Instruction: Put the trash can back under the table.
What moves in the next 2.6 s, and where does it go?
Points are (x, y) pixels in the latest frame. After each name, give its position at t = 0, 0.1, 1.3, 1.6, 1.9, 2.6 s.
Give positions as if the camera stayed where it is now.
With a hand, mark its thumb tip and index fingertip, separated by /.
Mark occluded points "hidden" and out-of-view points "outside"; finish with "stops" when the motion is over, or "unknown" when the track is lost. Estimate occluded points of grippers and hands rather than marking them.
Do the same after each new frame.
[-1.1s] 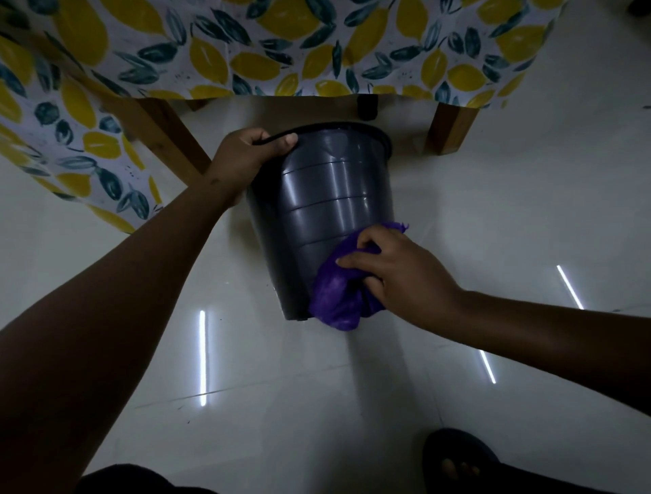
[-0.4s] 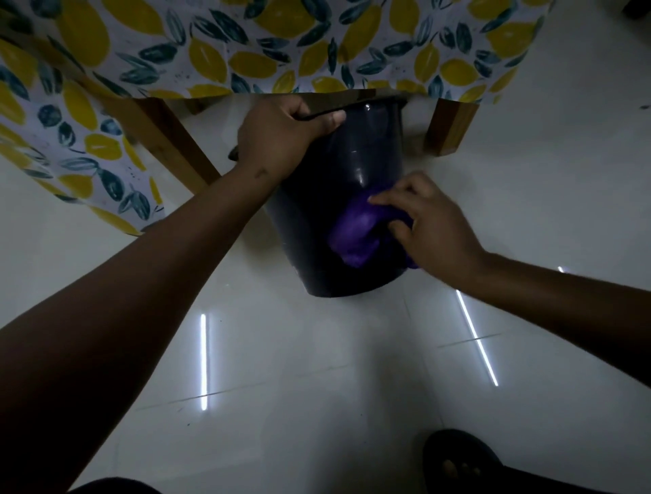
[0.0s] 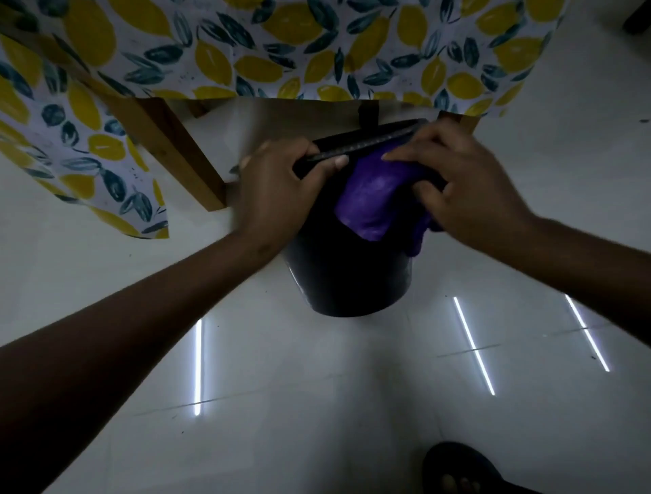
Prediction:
purple rag: (381, 196) (408, 183) (431, 203) (420, 193) (424, 197) (430, 201)
left hand: (342, 154)/(322, 171) (333, 178)/(315, 188) (288, 242)/(301, 229) (288, 244)/(244, 185) (281, 227)/(239, 183) (311, 179)/(275, 139)
right hand: (415, 183)/(390, 153) (448, 161)/(416, 128) (415, 183)/(439, 153) (409, 174)/(430, 147) (400, 167)/(426, 166) (347, 138)/(360, 121)

